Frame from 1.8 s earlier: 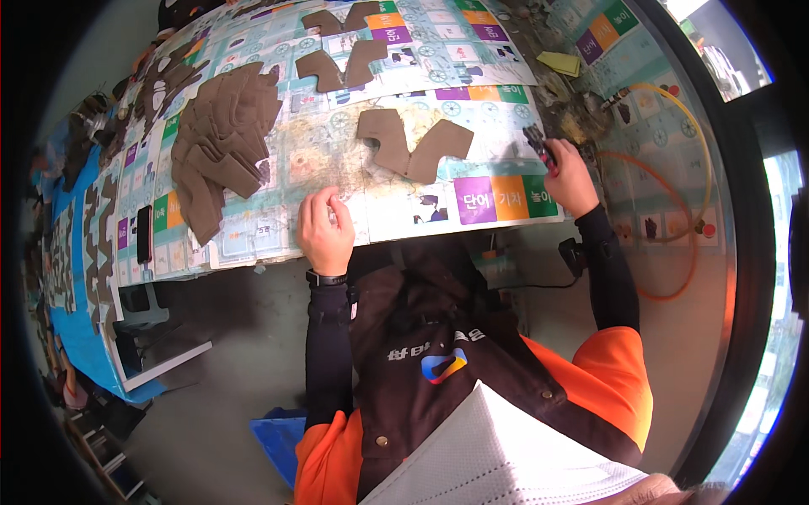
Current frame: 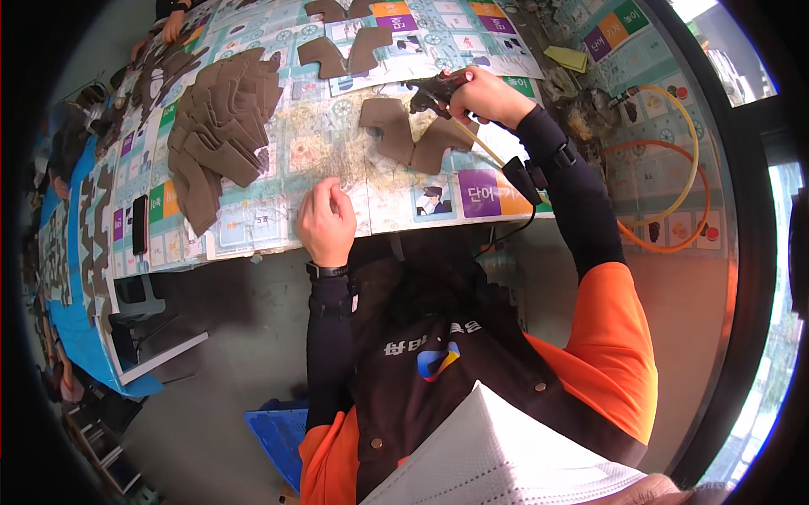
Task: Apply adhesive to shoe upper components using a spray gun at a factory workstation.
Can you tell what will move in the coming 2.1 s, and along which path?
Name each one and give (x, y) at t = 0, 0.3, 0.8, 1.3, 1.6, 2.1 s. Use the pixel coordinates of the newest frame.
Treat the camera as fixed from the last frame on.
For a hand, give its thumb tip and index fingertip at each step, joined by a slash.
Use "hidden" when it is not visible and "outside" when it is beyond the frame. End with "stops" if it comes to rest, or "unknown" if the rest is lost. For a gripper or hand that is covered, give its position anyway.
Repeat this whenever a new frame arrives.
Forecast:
black spray gun with red knobs: (440, 92) (439, 95) (442, 108) (446, 128) (447, 142) (454, 151)
right hand: (459, 112)/(463, 111) (464, 120)/(463, 117) (467, 131)/(460, 126) (466, 157)/(456, 134) (468, 168)/(459, 161) (470, 177)/(466, 167)

